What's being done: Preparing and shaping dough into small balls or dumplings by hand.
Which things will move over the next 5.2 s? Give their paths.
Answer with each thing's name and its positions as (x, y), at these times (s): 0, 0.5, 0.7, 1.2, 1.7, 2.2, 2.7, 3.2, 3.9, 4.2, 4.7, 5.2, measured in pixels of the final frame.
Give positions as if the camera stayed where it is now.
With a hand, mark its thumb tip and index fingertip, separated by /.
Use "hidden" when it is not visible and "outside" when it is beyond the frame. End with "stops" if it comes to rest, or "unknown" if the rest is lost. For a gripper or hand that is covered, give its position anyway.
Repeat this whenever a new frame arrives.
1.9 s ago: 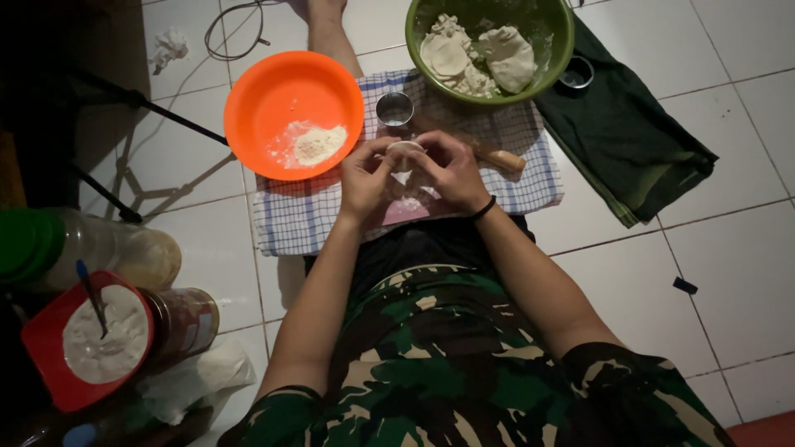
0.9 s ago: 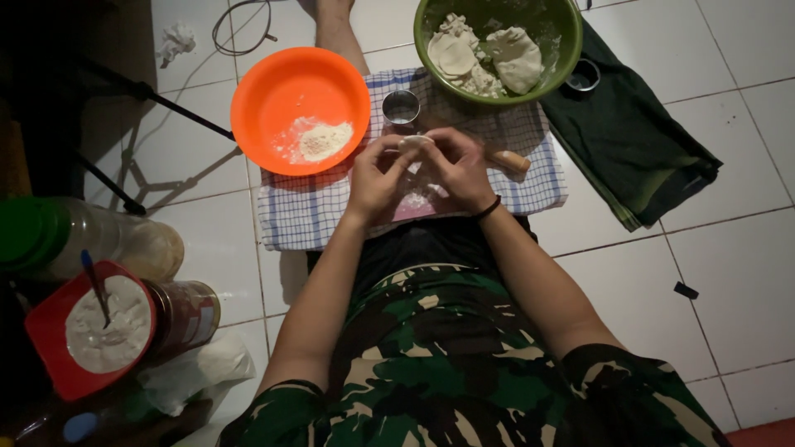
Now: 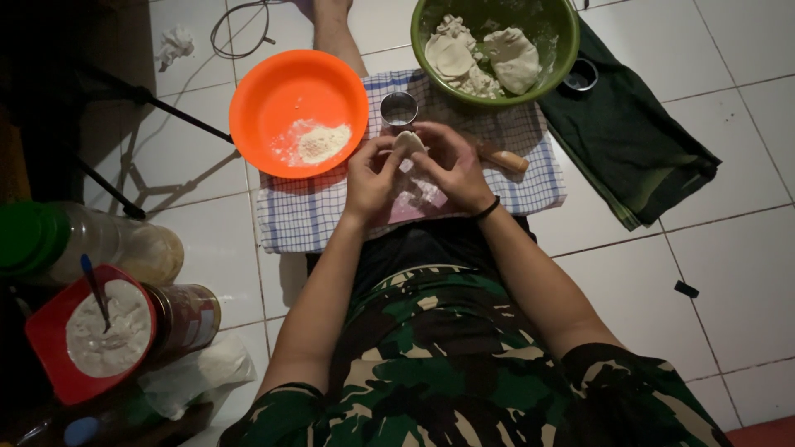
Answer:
left hand: (405, 145)/(405, 139) (419, 163)/(410, 144) (404, 145)/(404, 140) (399, 143)/(399, 139) (410, 142)/(398, 121) (415, 149)/(409, 140) (400, 141)/(400, 129) (396, 144)/(394, 139) (406, 147)/(400, 137) (398, 143)/(397, 138) (411, 150)/(405, 142) (406, 147)/(402, 139)
right hand: (410, 158)/(413, 125) (427, 147)/(429, 144) (416, 150)/(418, 129) (410, 149)/(409, 126) (415, 143)/(419, 133) (414, 147)/(413, 141) (401, 161)/(404, 131) (405, 162)/(407, 150) (411, 149)/(412, 141) (411, 151)/(411, 144) (413, 146)/(412, 136) (409, 160)/(415, 139)

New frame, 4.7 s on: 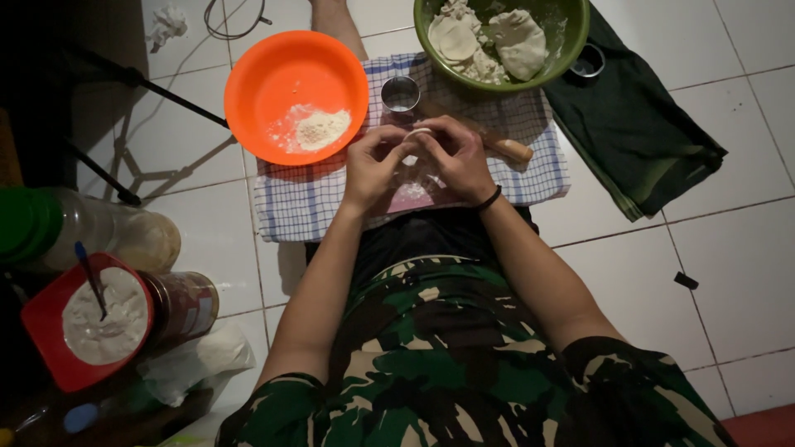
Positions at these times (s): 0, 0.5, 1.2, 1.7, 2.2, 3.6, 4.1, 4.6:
left hand: (412, 142)/(406, 133) (408, 139)/(404, 131) (405, 139)/(402, 133) (413, 140)/(408, 125) (411, 136)/(406, 125) (404, 135)/(394, 120) (395, 127)/(395, 123) (409, 140)/(408, 126)

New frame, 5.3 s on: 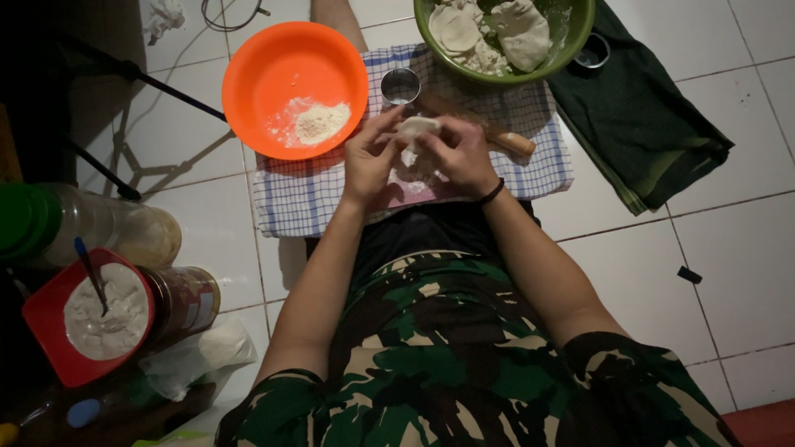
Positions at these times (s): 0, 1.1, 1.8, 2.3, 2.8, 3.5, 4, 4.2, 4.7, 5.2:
left hand: (411, 134)/(402, 104) (407, 130)/(404, 125) (398, 124)/(404, 116) (400, 124)/(402, 122) (411, 126)/(408, 124) (418, 130)/(416, 129) (417, 126)/(414, 126) (417, 125)/(414, 126) (418, 130)/(412, 120) (416, 132)/(411, 124)
right hand: (417, 135)/(419, 130) (413, 138)/(412, 132) (422, 128)/(421, 119) (418, 129)/(415, 121) (419, 131)/(414, 116) stops

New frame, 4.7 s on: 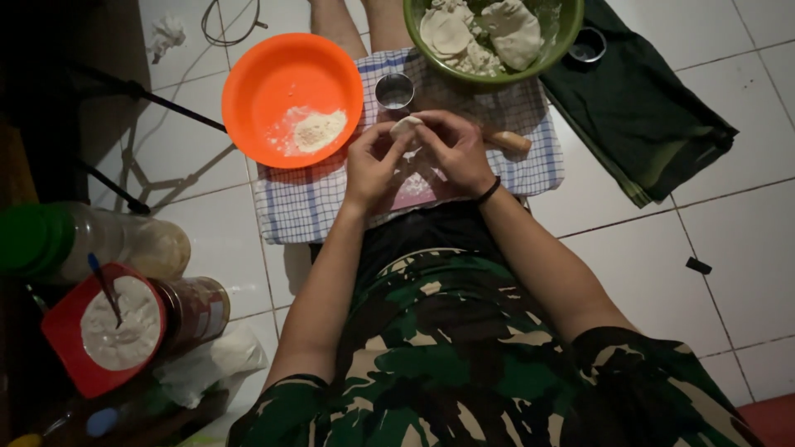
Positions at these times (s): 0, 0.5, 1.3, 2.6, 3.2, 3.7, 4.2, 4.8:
left hand: (412, 134)/(406, 125) (410, 136)/(404, 130) (407, 128)/(403, 122) (404, 129)/(400, 120) (393, 131)/(391, 132) (407, 135)/(386, 101) (406, 136)/(398, 114) (401, 129)/(386, 110)
right hand: (414, 130)/(411, 116) (414, 131)/(411, 119) (411, 132)/(408, 119) (412, 133)/(410, 121) (405, 145)/(402, 119) (408, 145)/(410, 133) stops

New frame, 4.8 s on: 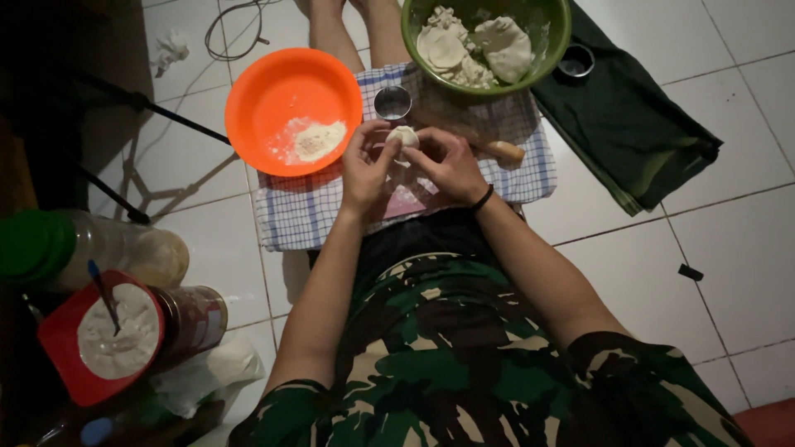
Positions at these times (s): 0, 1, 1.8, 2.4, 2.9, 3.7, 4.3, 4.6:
left hand: (400, 136)/(386, 118) (401, 138)/(397, 117) (405, 140)/(406, 124) (405, 139)/(404, 123) (405, 140)/(404, 125) (398, 139)/(393, 126) stops

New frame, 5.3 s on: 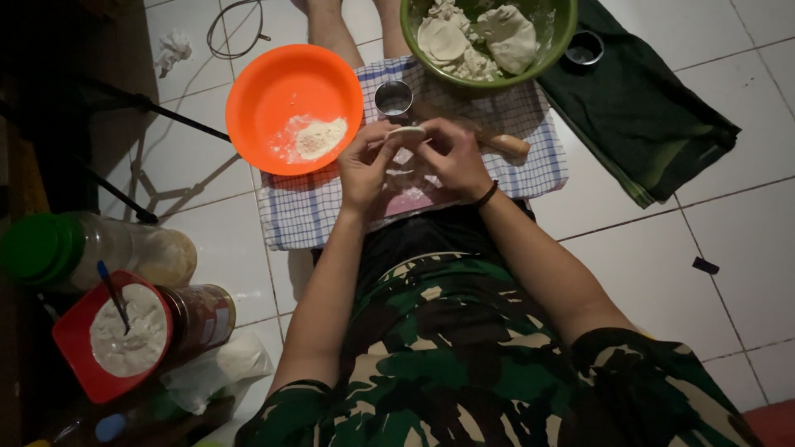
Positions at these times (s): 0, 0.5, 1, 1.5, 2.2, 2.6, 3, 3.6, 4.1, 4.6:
small white dough disc: (405, 134) (404, 137) (401, 145) (399, 149) (395, 151) (399, 154) (401, 145) (397, 153) stops
left hand: (401, 137)/(397, 130) (396, 142)/(395, 140) (400, 149)/(396, 132) (401, 153)/(396, 143) (401, 154)/(392, 135) (407, 154)/(396, 144) (402, 150)/(386, 129) (404, 154)/(398, 150) (406, 156)/(394, 133) (399, 152)/(394, 148)
right hand: (417, 149)/(413, 134) (412, 146)/(415, 134) (412, 150)/(411, 141) (402, 167)/(396, 145) (412, 162)/(405, 152) (404, 166)/(398, 155) (418, 154)/(409, 146) (409, 164)/(392, 132) (417, 154)/(404, 146) (409, 168)/(396, 142)

